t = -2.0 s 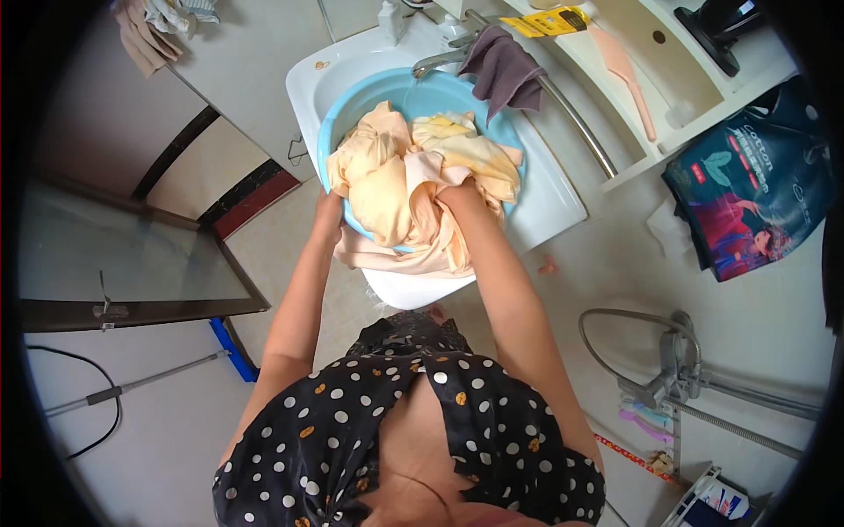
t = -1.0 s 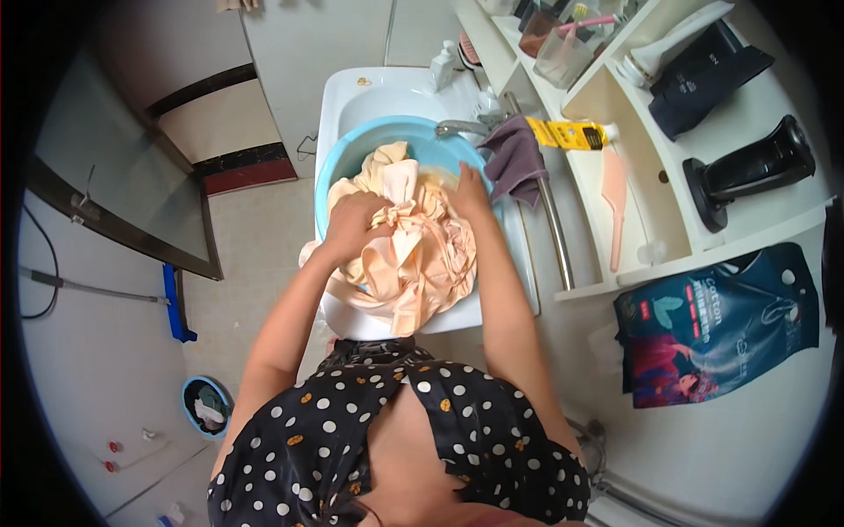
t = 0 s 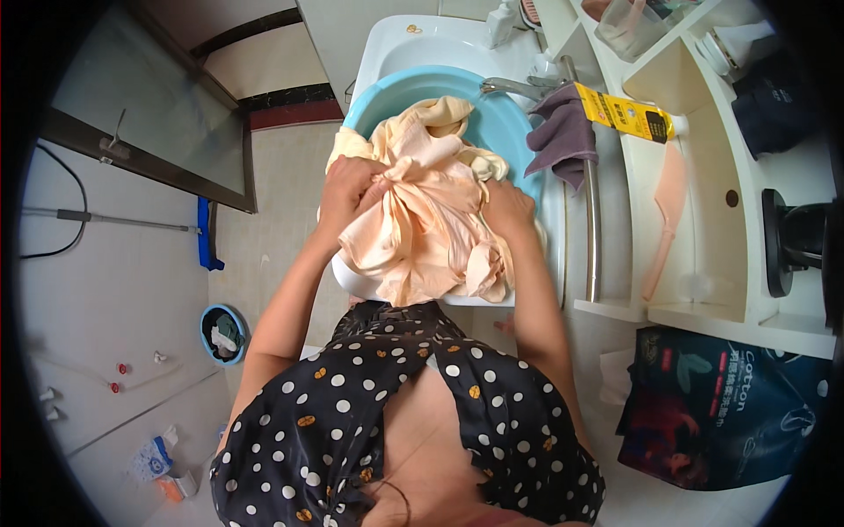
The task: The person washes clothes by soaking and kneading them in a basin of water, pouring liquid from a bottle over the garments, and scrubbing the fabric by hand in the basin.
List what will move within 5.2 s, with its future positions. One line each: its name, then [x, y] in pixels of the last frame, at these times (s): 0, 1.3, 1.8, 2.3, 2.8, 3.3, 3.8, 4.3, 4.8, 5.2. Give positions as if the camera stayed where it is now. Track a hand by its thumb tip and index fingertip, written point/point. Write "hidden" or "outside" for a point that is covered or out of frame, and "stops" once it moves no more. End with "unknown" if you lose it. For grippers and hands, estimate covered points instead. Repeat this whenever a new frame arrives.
peach and yellow bundle of clothes: [425, 204] [442, 203] [443, 197] [441, 198] [436, 204] [431, 183] [438, 199] [443, 196] [433, 193] [433, 192]
left hand: [386, 179]/[382, 172] [434, 157]/[433, 155] [442, 150]/[440, 149] [458, 153]/[455, 153] [461, 151]/[457, 150] [455, 142]/[452, 135] [450, 183]/[451, 165] [458, 175]/[456, 160] [413, 227]/[419, 202] [436, 161]/[428, 140]
right hand: [490, 195]/[489, 182] [457, 189]/[459, 190] [466, 171]/[472, 173] [451, 196]/[460, 189] [479, 166]/[488, 172] [451, 196]/[460, 179] [443, 211]/[454, 202] [484, 168]/[486, 178] [456, 189]/[467, 165] [476, 174]/[477, 170]

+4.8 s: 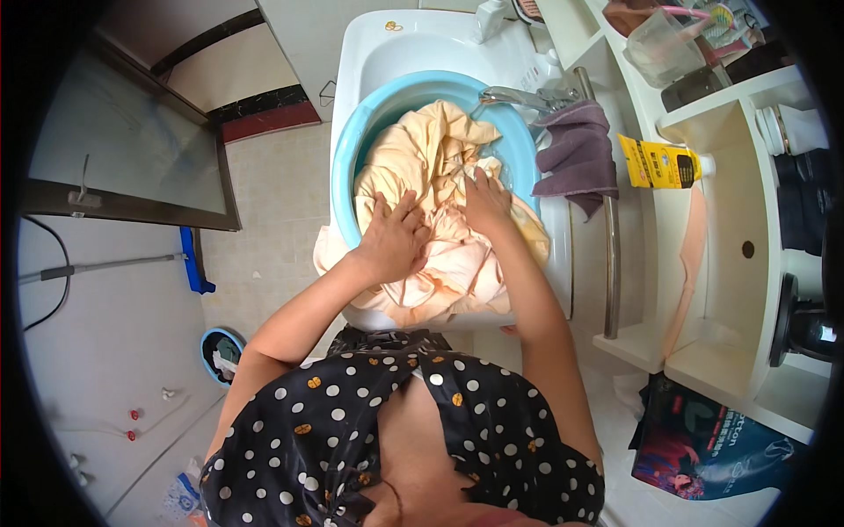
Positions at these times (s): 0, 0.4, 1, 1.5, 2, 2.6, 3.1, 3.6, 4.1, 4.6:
peach and yellow bundle of clothes: [435, 211] [436, 211] [447, 226] [444, 221] [452, 234] [440, 228] [451, 229] [458, 234] [443, 226] [440, 225]
left hand: [420, 254]/[423, 226] [441, 185]/[431, 162] [447, 164]/[440, 146] [452, 194]/[430, 175] [449, 185]/[441, 184] [458, 184]/[453, 167] [455, 194]/[450, 185] [473, 194]/[476, 192] [450, 178]/[447, 162] [453, 184]/[447, 158]
right hand: [457, 201]/[467, 174] [477, 184]/[477, 178] [478, 234]/[485, 219] [501, 167]/[524, 148] [467, 217]/[474, 190] [475, 170]/[480, 173] [461, 203]/[466, 189] [478, 190]/[488, 174] [472, 210]/[483, 189] [474, 193]/[478, 188]

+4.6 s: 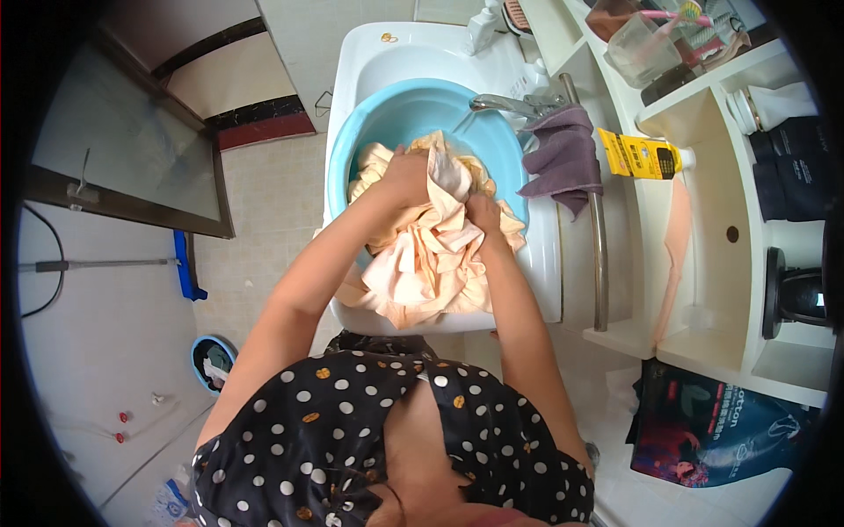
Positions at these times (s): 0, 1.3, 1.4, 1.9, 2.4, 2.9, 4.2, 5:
peach and yellow bundle of clothes: [429, 231] [420, 214] [423, 215] [402, 213] [415, 202] [415, 201] [441, 217] [421, 217]
left hand: [441, 189]/[435, 165] [419, 251]/[431, 220] [415, 267]/[424, 219] [366, 298]/[374, 283] [440, 226]/[452, 138] [414, 191]/[411, 174] [407, 202]/[407, 189] [392, 148]/[376, 143]
right hand: [462, 200]/[466, 196] [443, 256]/[473, 217] [454, 236]/[472, 211] [416, 160]/[436, 148] [465, 220]/[473, 200] [449, 197]/[457, 190] [405, 252]/[402, 241] [463, 159]/[473, 138]

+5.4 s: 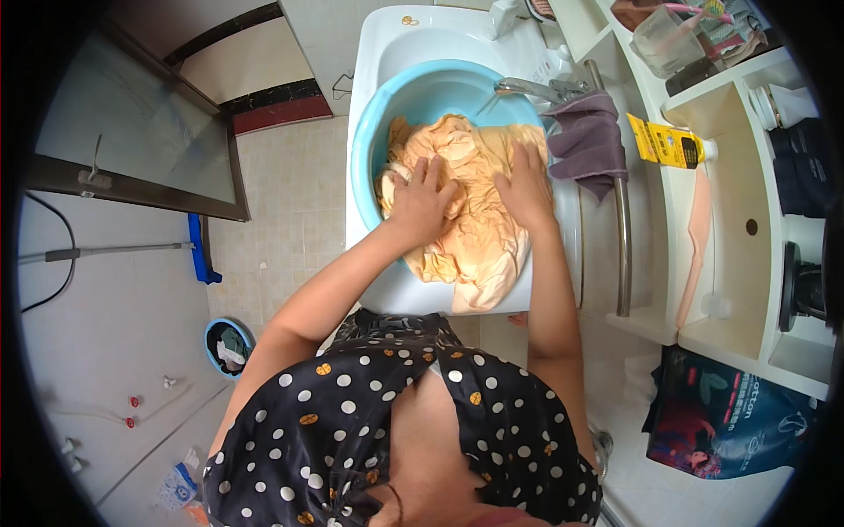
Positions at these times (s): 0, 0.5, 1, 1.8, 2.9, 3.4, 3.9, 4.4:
peach and yellow bundle of clothes: [464, 204] [458, 198] [456, 202] [458, 211] [436, 195] [437, 190] [460, 185] [455, 176]
left hand: [443, 206]/[449, 177] [442, 195]/[441, 162] [415, 115]/[407, 113] [423, 142]/[420, 136] [445, 167]/[447, 150] [476, 183]/[474, 174] [436, 227]/[435, 195] [397, 185]/[400, 166]
right hand: [500, 177]/[512, 152] [475, 157]/[487, 156] [493, 145]/[499, 152] [516, 203]/[509, 198] [493, 192]/[494, 178] [501, 192]/[501, 187] [532, 170]/[521, 155] [435, 174]/[432, 153]

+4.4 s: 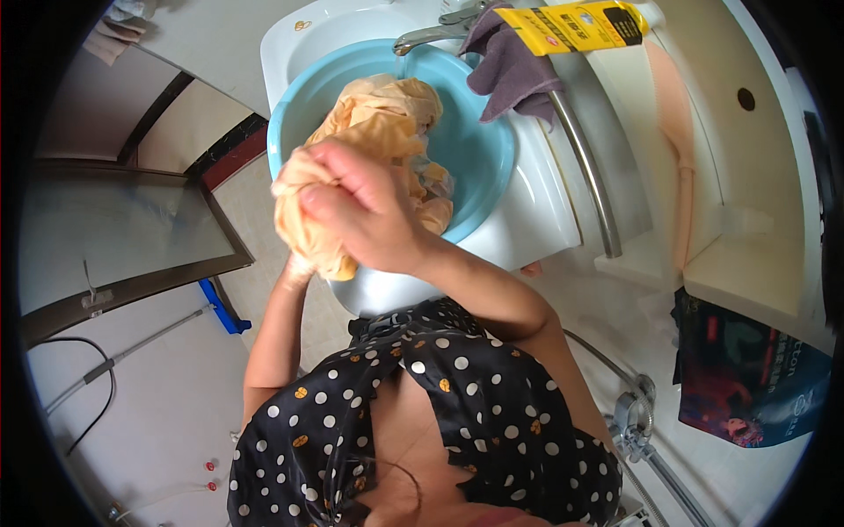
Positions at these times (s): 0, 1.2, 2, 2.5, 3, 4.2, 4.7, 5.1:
peach and yellow bundle of clothes: [369, 165] [410, 176] [409, 177] [399, 185] [377, 183] [400, 185] [302, 167] [380, 181]
large light blue plastic basin: [392, 148] [392, 148] [392, 148] [392, 148] [392, 148] [398, 149] [407, 134] [409, 135]
right hand: [309, 192]/[301, 171] [398, 130]/[414, 120] [405, 126]/[421, 114] [371, 179]/[378, 164] [409, 108]/[431, 101] [389, 159]/[402, 138] [352, 10]/[356, 3] [425, 169]/[421, 141]

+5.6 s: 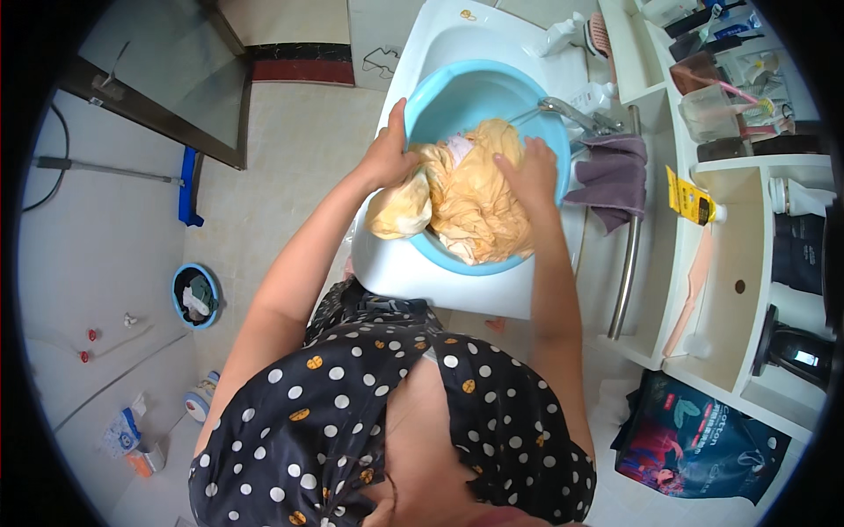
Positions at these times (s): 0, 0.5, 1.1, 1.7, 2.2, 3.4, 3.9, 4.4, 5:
peach and yellow bundle of clothes: [468, 195] [472, 192] [472, 192] [470, 191] [466, 185] [477, 194] [464, 188] [457, 183] [462, 200]
chrome faucet lever: [607, 121] [597, 108] [602, 102] stops
left hand: [412, 151]/[398, 96] [410, 141]/[398, 96] [405, 141]/[397, 101] [410, 140]/[395, 101] [412, 138]/[397, 102] [411, 142]/[396, 106] [411, 147]/[397, 116] stops
right hand: [494, 155]/[515, 142] [600, 106]/[583, 101] [536, 101]/[526, 115] [466, 143]/[479, 132] [499, 201]/[509, 182] [521, 160]/[517, 135] [441, 188]/[459, 138] [455, 142]/[472, 128] [479, 179]/[496, 164]

